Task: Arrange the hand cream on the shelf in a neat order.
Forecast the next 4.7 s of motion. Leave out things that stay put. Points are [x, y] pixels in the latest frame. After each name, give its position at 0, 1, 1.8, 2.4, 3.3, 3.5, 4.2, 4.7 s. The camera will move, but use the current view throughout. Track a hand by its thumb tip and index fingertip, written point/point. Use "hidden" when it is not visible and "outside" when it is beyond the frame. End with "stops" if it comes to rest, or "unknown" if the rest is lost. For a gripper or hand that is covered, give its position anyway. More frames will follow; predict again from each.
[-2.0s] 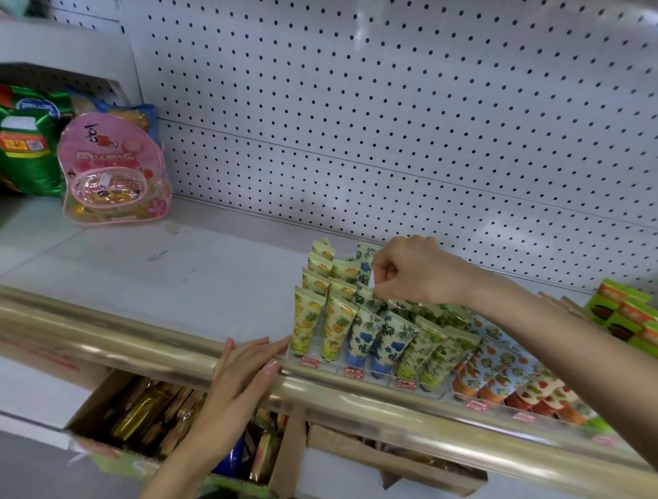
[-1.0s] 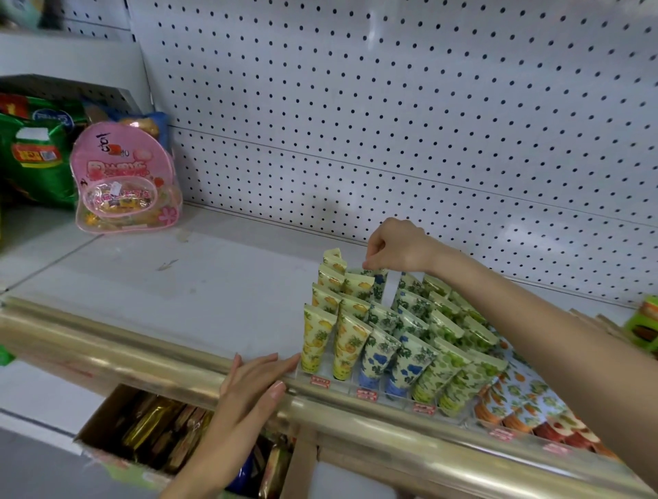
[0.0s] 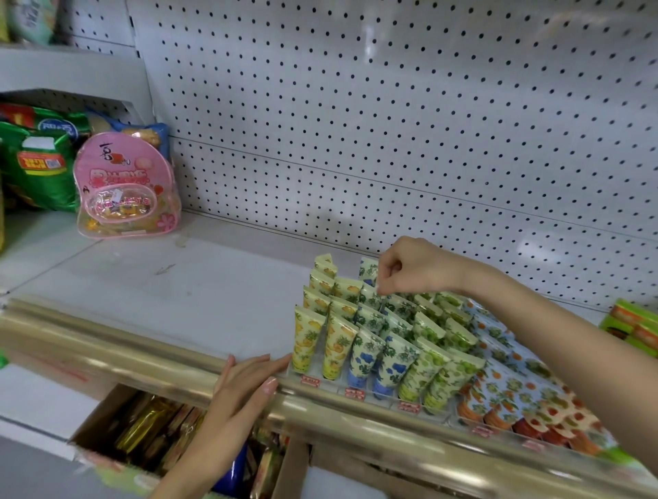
blueberry-print hand cream tube: [368, 272] [368, 272] [374, 282] stops
right hand: [375, 288]/[380, 291] [369, 246]/[377, 250] [369, 272]/[378, 274] [366, 275]/[377, 275] [365, 277]/[377, 278] [365, 274]/[380, 278] [341, 243]/[348, 247] [323, 255]/[337, 254]

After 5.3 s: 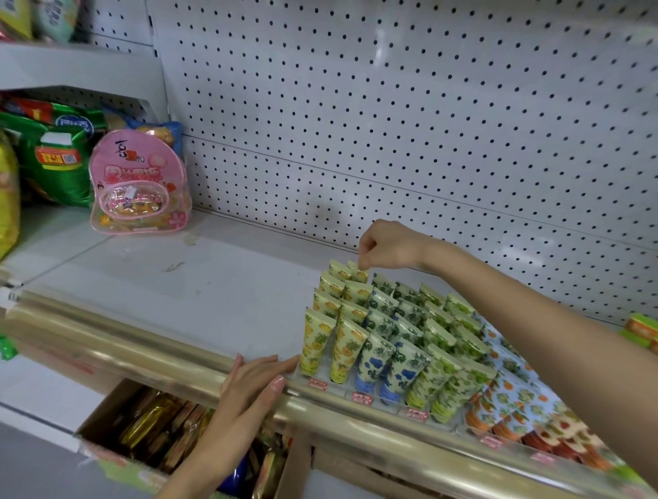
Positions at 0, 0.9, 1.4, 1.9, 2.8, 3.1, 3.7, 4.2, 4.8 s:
right hand: [358, 264]/[366, 267] [362, 270]/[372, 272] [350, 279]/[359, 281] [352, 279]/[360, 282] [344, 301]/[357, 306] [344, 300]/[356, 306] [317, 289]/[329, 290] [322, 286]/[331, 293] [337, 309]/[352, 313]

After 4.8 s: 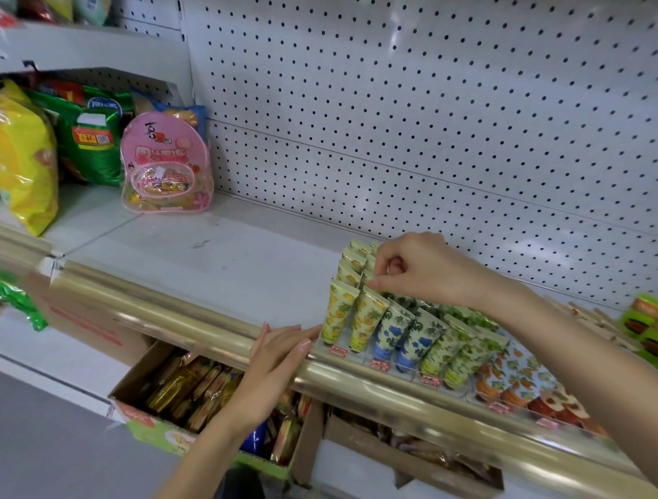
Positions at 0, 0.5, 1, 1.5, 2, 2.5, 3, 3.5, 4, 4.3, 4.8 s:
right hand: [362, 279]/[375, 283] [366, 288]/[378, 295] [335, 278]/[351, 283] [344, 272]/[354, 282] [368, 213]/[379, 220] [403, 248]/[412, 252] [403, 281]/[412, 285] [394, 284]/[405, 290] [393, 282]/[405, 290] [428, 277]/[438, 286] [423, 293]/[439, 305]

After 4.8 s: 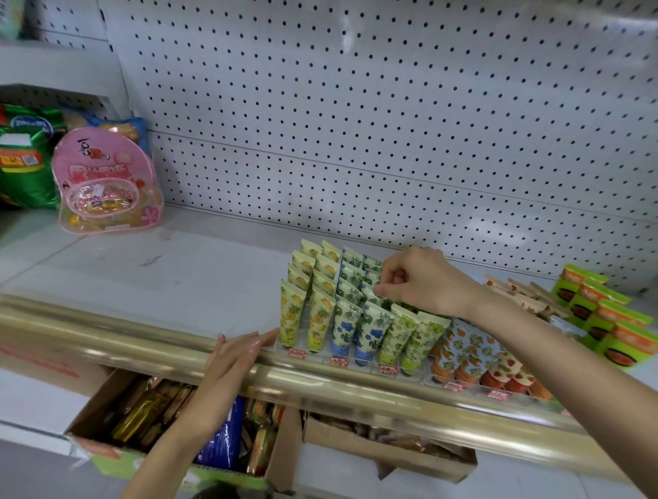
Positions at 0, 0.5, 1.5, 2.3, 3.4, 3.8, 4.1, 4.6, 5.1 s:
left hand: [247, 345]/[273, 326] [246, 349]/[273, 328] [244, 362]/[264, 352] [247, 348]/[275, 324] [299, 373]/[277, 321] [299, 369]/[278, 324] [300, 373]/[278, 324] [304, 380]/[279, 329] [296, 384]/[280, 328]
right hand: [371, 287]/[386, 296] [379, 252]/[390, 260] [374, 248]/[387, 256] [368, 266]/[383, 272] [404, 313]/[412, 312] [438, 311]/[447, 312] [436, 314]/[453, 322] [435, 314]/[455, 323] [423, 288]/[436, 295]

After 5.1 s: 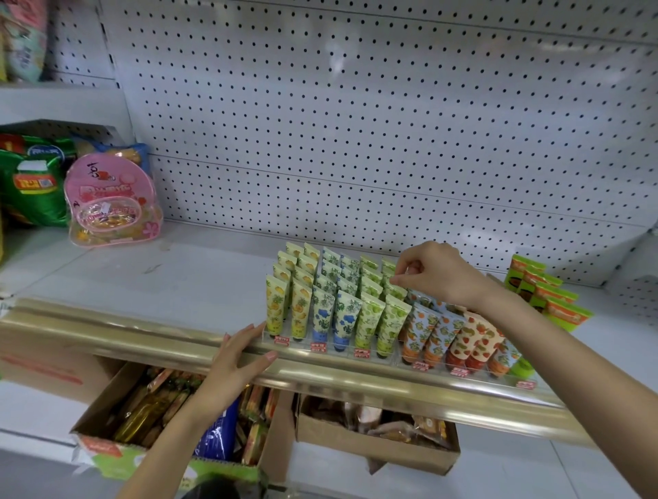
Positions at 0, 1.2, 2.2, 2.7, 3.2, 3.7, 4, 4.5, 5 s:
left hand: [278, 360]/[267, 319] [279, 360]/[268, 320] [278, 360]/[267, 318] [280, 358]/[259, 318] [380, 396]/[380, 370] [416, 394]/[406, 373] [415, 391]/[406, 373] [413, 400]/[406, 373] [416, 400]/[406, 376]
right hand: [387, 277]/[397, 282] [372, 274]/[380, 279] [365, 294]/[378, 299] [363, 290]/[378, 298] [481, 261]/[484, 267] [513, 300]/[515, 301] [479, 313]/[488, 314] [473, 307]/[487, 314] [500, 307]/[514, 314]

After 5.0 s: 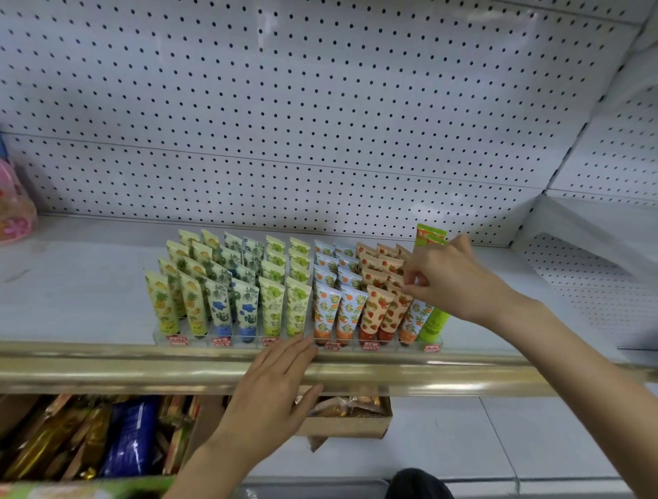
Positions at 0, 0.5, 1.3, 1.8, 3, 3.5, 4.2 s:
left hand: [321, 382]/[317, 358] [321, 387]/[318, 354] [323, 389]/[322, 342] [325, 389]/[321, 351] [328, 388]/[319, 361] [323, 392]/[325, 334] [325, 389]/[324, 331]
right hand: [399, 278]/[411, 283] [402, 276]/[411, 284] [350, 281]/[362, 292] [332, 279]/[339, 284] [424, 239]/[423, 238] [381, 251]/[390, 248] [387, 257]/[399, 254]

